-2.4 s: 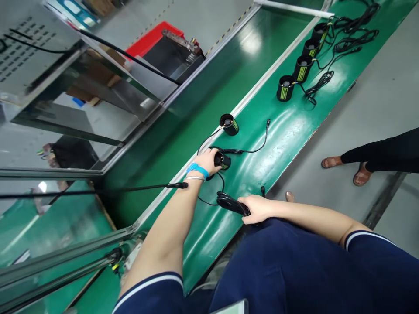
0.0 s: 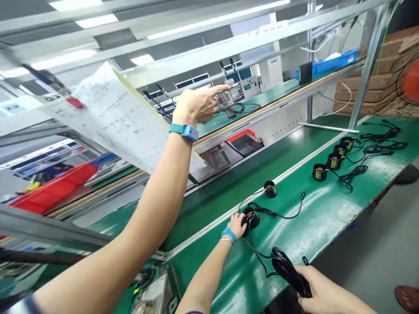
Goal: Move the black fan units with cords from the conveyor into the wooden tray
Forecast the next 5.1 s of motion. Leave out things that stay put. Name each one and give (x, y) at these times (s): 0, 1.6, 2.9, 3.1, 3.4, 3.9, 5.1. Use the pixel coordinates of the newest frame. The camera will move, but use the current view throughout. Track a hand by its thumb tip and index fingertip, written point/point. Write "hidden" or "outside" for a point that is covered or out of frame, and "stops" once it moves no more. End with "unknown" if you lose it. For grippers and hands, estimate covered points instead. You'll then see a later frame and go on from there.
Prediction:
black fan unit with cord: (251, 218) outside hidden hidden hidden hidden hidden
left hand: (249, 221)/(247, 213) outside unknown

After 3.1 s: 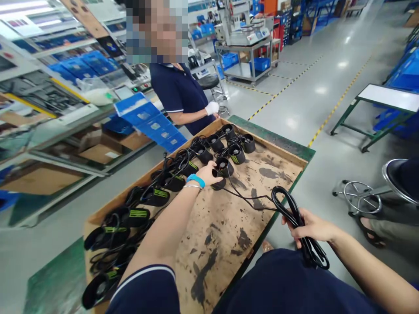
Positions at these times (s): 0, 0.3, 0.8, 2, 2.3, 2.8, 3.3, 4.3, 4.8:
black fan unit with cord: (219, 181) (216, 181) (211, 178) (211, 178) (211, 178) (211, 178) (211, 178) hidden hidden
left hand: (222, 178)/(217, 167) (220, 181)/(214, 164) (221, 190)/(222, 200) (286, 229)/(264, 218) (286, 250)/(280, 238) (155, 209)/(156, 205) (191, 194)/(191, 195) unknown
right hand: (292, 237)/(284, 224) (281, 231)/(275, 220) (265, 222)/(264, 213) unknown

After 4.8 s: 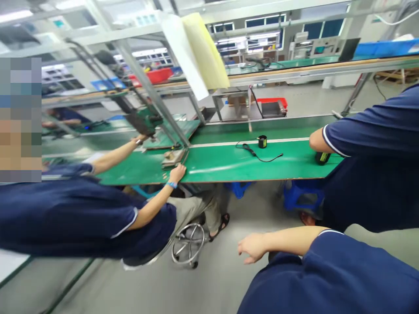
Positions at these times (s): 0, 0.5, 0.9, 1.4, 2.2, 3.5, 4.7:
black fan unit with cord: (263, 141) (263, 141) (263, 141) (263, 141) (264, 142) (320, 150) (322, 149)
right hand: (244, 267)/(239, 257) (264, 185)/(265, 182) (253, 161)/(258, 154) (274, 173)/(274, 174) (262, 174)/(255, 171) (381, 153)/(378, 154) (382, 171)/(377, 164)

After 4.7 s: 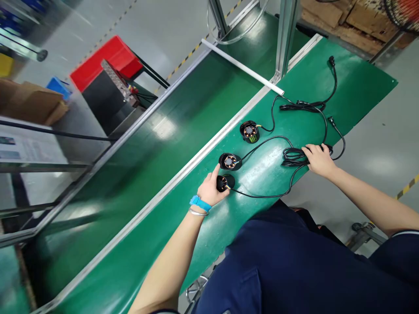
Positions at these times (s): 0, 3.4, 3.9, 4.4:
black fan unit with cord: (225, 183) outside hidden hidden
black fan unit with cord: (230, 162) outside outside outside
left hand: (228, 188)/(219, 165) outside outside outside

